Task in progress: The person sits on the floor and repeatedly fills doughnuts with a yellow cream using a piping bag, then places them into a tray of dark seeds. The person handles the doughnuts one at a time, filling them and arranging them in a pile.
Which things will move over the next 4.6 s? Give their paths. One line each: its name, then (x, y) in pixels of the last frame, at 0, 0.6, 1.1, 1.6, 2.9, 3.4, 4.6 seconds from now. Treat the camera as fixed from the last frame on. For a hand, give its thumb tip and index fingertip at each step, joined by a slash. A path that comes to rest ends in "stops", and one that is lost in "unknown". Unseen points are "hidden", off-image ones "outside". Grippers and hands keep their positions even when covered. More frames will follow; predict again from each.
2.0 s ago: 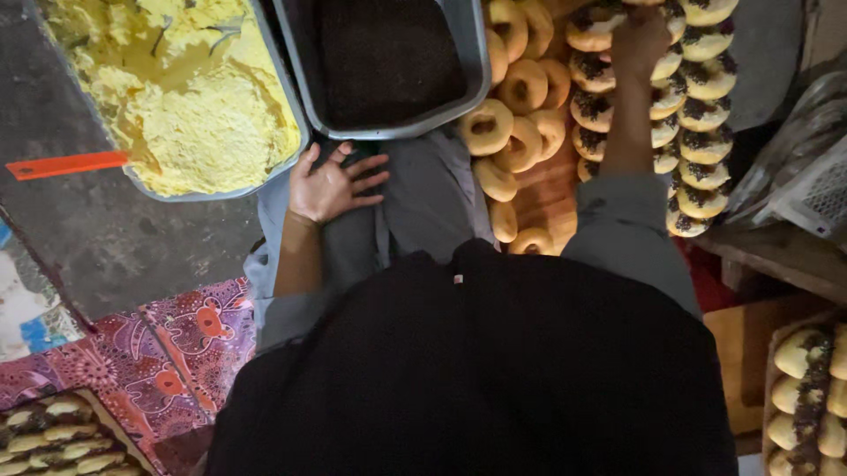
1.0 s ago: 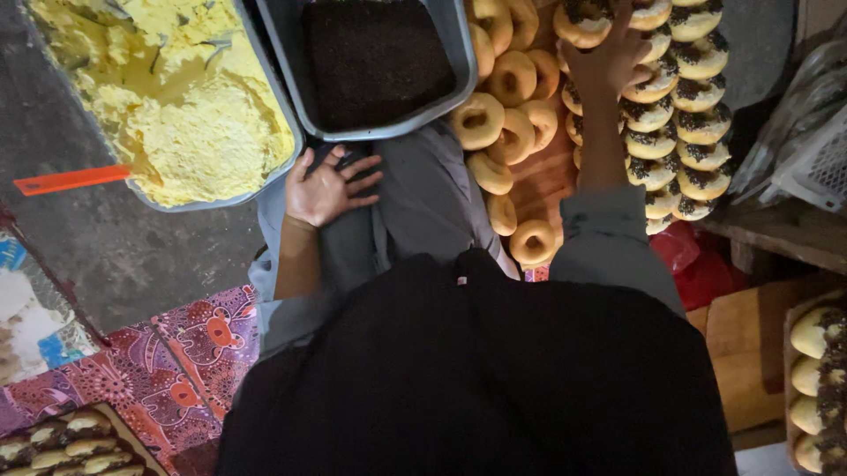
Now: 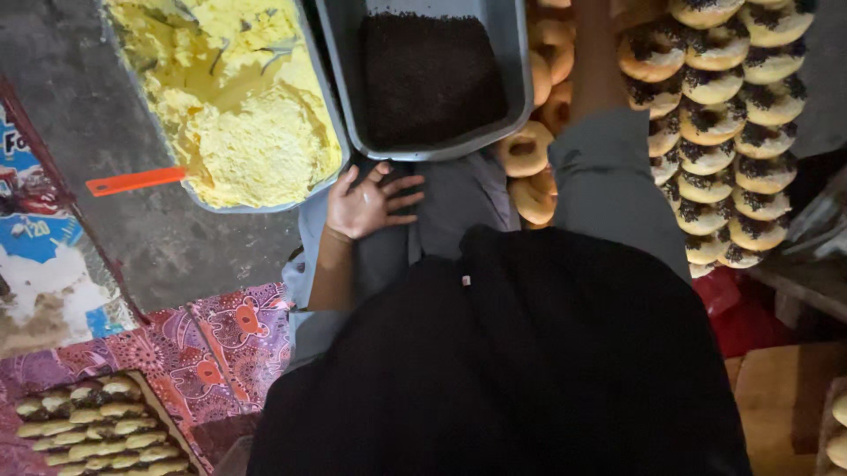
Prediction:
ring doughnut: hidden (370, 180) (238, 241) (200, 203) (197, 222) (186, 316) (252, 272)
ring doughnut: hidden (361, 189) (279, 245) (228, 268) (262, 240) (242, 250) (263, 232)
left hand: (352, 168)/(385, 170) (320, 180)/(365, 163) (248, 249)/(274, 220) (202, 292)/(216, 258) (223, 254)/(241, 223) (221, 260)/(243, 231) (238, 250)/(258, 215)

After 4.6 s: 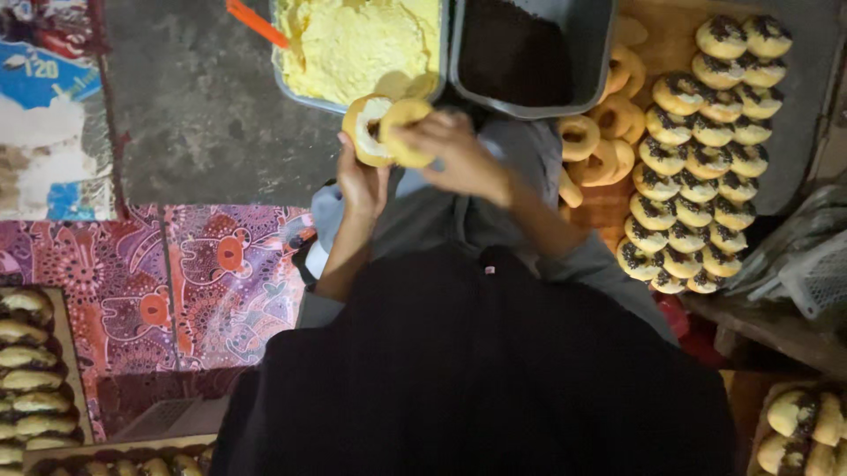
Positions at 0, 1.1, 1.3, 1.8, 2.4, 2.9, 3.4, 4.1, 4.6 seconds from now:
ring doughnut: (409, 132) (653, 122) (693, 108) (706, 83) (692, 80) stops
ring doughnut: (369, 130) (446, 153) (447, 154) (458, 151) (573, 53) (563, 83) (704, 101) (697, 55) (697, 55)
left hand: (341, 135)/(370, 113) (409, 147)/(433, 137) (410, 148)/(434, 136) (422, 141)/(453, 142) (464, 124)/(492, 135) (483, 156)/(488, 149) (562, 113)/(559, 71) (470, 174)/(459, 146) (481, 175)/(472, 143)
right hand: (425, 171)/(410, 126) (666, 145)/(667, 124) (703, 127)/(715, 111) (651, 117)/(666, 100) (557, 79)/(558, 66) (579, 86)/(573, 68) (698, 127)/(700, 114) (698, 132)/(711, 123) (617, 295)/(628, 291)

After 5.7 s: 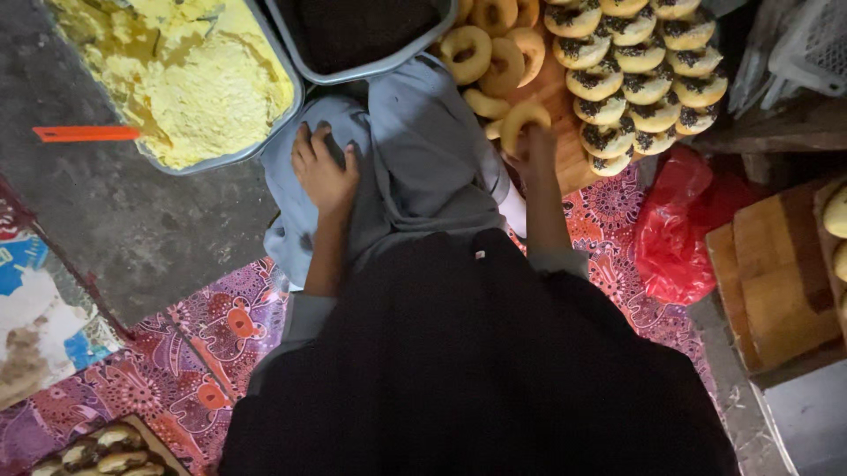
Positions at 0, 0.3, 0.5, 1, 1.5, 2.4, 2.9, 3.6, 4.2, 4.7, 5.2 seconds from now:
ring doughnut: (525, 128) (520, 129) (525, 133) (374, 103) (230, 145) (202, 124) (196, 154) (238, 169) (236, 114) outside (345, 23)
ring doughnut: (495, 128) (450, 139) (422, 146) (352, 163) (260, 215) (258, 185) (255, 189) (243, 170) (272, 167) (320, 151) (338, 154)
left hand: (352, 147)/(324, 128) (353, 146)/(327, 126) (350, 147)/(329, 131) (300, 162)/(338, 139) (214, 233)/(234, 205) (206, 215)/(221, 182) (209, 218)/(224, 184) (215, 197)/(222, 173) (220, 187)/(240, 154) (269, 166)/(290, 137) (294, 164)/(312, 140)
right hand: (530, 129)/(530, 121) (519, 128)/(526, 105) (527, 133)/(540, 102) (367, 120)/(369, 86) (254, 172)/(225, 166) (215, 161)/(188, 146) (228, 177)/(197, 165) (232, 164)/(224, 137) (243, 151)/(214, 120) (321, 5)/outside (366, 11)/outside

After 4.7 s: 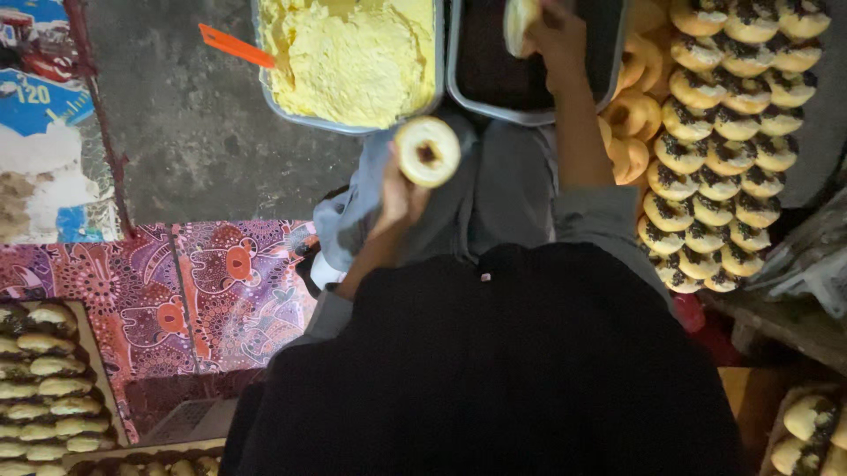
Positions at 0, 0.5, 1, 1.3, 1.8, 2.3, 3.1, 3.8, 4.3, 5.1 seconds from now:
ring doughnut: (521, 24) (523, 69) (613, 254) (603, 288) (602, 283) stops
ring doughnut: (426, 152) (436, 160) (440, 150) (438, 148) (443, 151) (481, 193) (521, 68) (612, 257) stops
left hand: (389, 146)/(420, 131) (403, 153)/(430, 141) (413, 140)/(440, 132) (411, 138)/(437, 132) (415, 139)/(443, 132) (476, 153)/(480, 154) (433, 130)/(454, 130) (450, 123)/(472, 123) stops
right hand: (517, 44)/(513, 25) (548, 70)/(542, 53) (626, 271)/(627, 259) (625, 308)/(617, 297) (630, 299)/(620, 294) (531, 149)/(512, 145) (531, 64)/(526, 58) (637, 263)/(637, 264) (590, 265)/(642, 264) (573, 197)/(590, 187)

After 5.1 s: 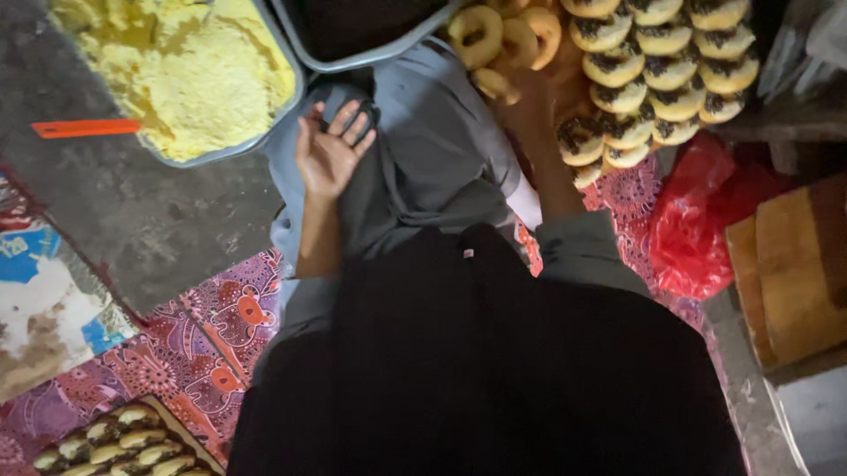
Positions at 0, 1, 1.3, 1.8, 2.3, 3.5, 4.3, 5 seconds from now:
ring doughnut: (516, 46) (328, 149) (276, 201) (192, 112) (196, 181) (188, 130) (235, 181) (197, 203)
ring doughnut: (495, 86) (317, 150) (271, 180) (236, 193) (254, 189) (247, 190) (235, 179) (215, 189)
left hand: (300, 122)/(321, 107) (274, 163)/(301, 136) (234, 213)/(254, 179) (200, 232)/(205, 201) (212, 219)/(217, 192) (199, 227)/(210, 194) (214, 229)/(216, 192) (187, 239)/(179, 191)
right hand: (501, 99)/(515, 78) (327, 163)/(313, 128) (266, 177)/(251, 170) (205, 149)/(180, 140) (222, 197)/(190, 196) (207, 163)/(172, 152) (230, 152)/(230, 155) (228, 203)/(212, 179)

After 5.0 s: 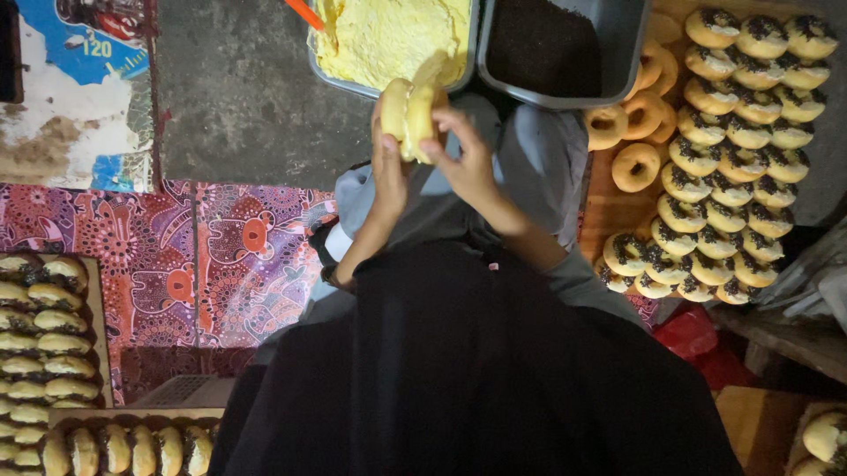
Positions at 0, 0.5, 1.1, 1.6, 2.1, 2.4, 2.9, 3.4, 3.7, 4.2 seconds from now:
ring doughnut: (422, 119) (458, 93) (572, 65) (598, 98) (629, 245) (629, 253) (637, 248) hidden hidden hidden
ring doughnut: (396, 116) (420, 129) (469, 150) (462, 150) (473, 145) (475, 150) (507, 177) (592, 64) (560, 84) (600, 108)
left hand: (385, 138)/(393, 99) (385, 126)/(416, 109) (435, 134)/(466, 127) (431, 133)/(458, 132) (444, 130)/(475, 126) (447, 133)/(478, 130) (491, 143)/(502, 144) (463, 128)/(488, 128) stops
right hand: (425, 136)/(436, 110) (444, 117)/(452, 88) (569, 72)/(573, 51) (618, 113)/(611, 95) (634, 260)/(642, 256) (637, 267)/(648, 262) (536, 172)/(529, 156) (623, 52)/(614, 45) (567, 87)/(569, 72) (632, 102)/(622, 90)

